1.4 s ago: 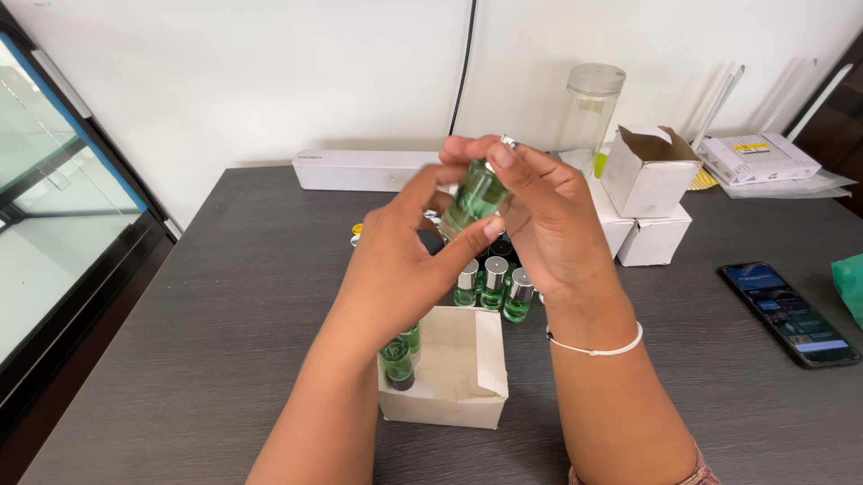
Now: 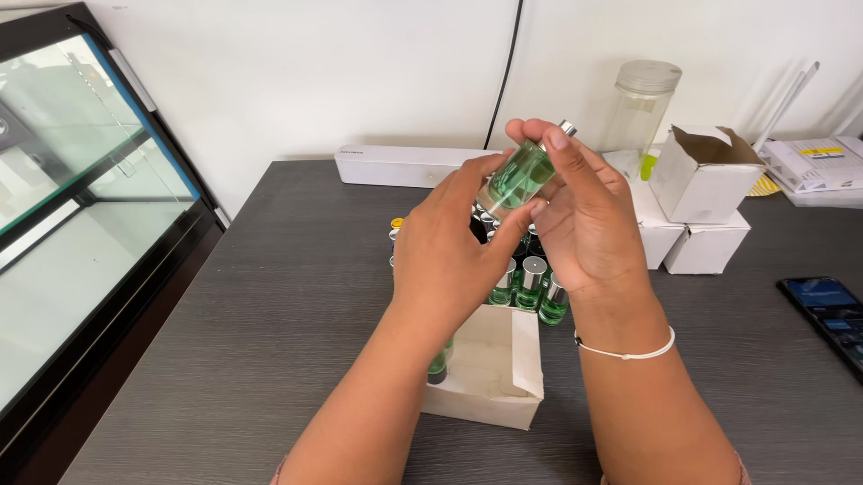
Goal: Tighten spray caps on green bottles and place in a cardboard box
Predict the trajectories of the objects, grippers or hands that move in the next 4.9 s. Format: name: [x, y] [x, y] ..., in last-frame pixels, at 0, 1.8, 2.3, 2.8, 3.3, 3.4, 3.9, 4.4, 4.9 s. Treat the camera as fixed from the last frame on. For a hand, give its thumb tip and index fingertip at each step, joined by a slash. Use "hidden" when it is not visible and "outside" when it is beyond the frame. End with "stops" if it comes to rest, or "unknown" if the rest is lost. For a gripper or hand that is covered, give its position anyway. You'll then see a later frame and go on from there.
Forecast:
green glass spray bottle: [520, 176] [555, 211] [522, 187] [536, 208] [522, 199] [516, 193] [520, 211] [509, 193] [516, 193]
black bottle cap: [477, 230] [471, 283] [482, 264] [465, 283] [464, 281] [463, 281] [462, 279] [468, 272] [474, 265]
left hand: [528, 203]/[503, 160] [499, 201]/[531, 253] [511, 201]/[541, 190] [503, 213]/[530, 247] [532, 221]/[540, 217] [530, 215]/[530, 215] [512, 210]/[507, 241] [523, 208]/[533, 212] [537, 208]/[516, 230]
right hand: [552, 134]/[525, 130] [596, 192]/[566, 133] unknown

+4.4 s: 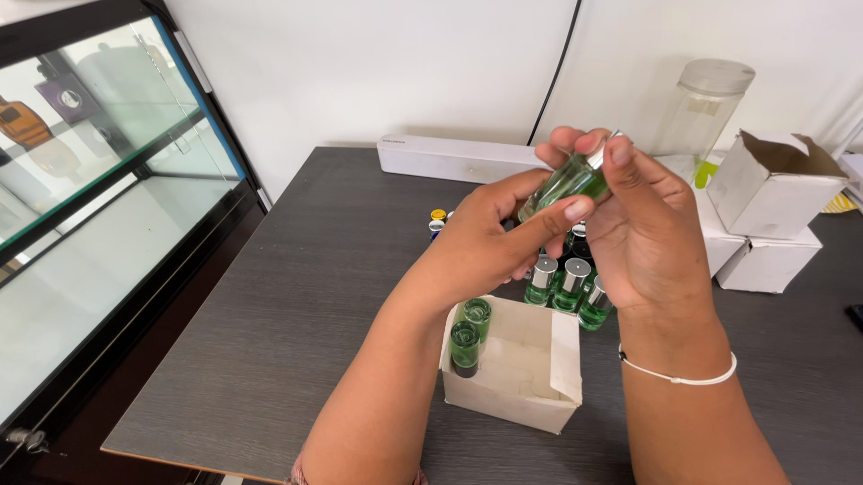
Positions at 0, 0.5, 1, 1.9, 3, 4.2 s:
green glass spray bottle: [568, 187] [575, 188] [585, 186] [584, 189] [566, 238] [502, 261]
black bottle cap: [519, 266] [525, 259] [530, 253] [529, 232] [540, 190] [545, 258]
left hand: [584, 203]/[591, 209] [598, 205]/[571, 227] [573, 181]/[608, 211] [609, 219]/[560, 218] [519, 166]/[559, 152] [472, 247]/[500, 225]
right hand: [616, 142]/[583, 155] [620, 131]/[575, 150] [610, 144]/[565, 143] [629, 131]/[568, 129] [617, 160]/[534, 158] [534, 298]/[534, 242]

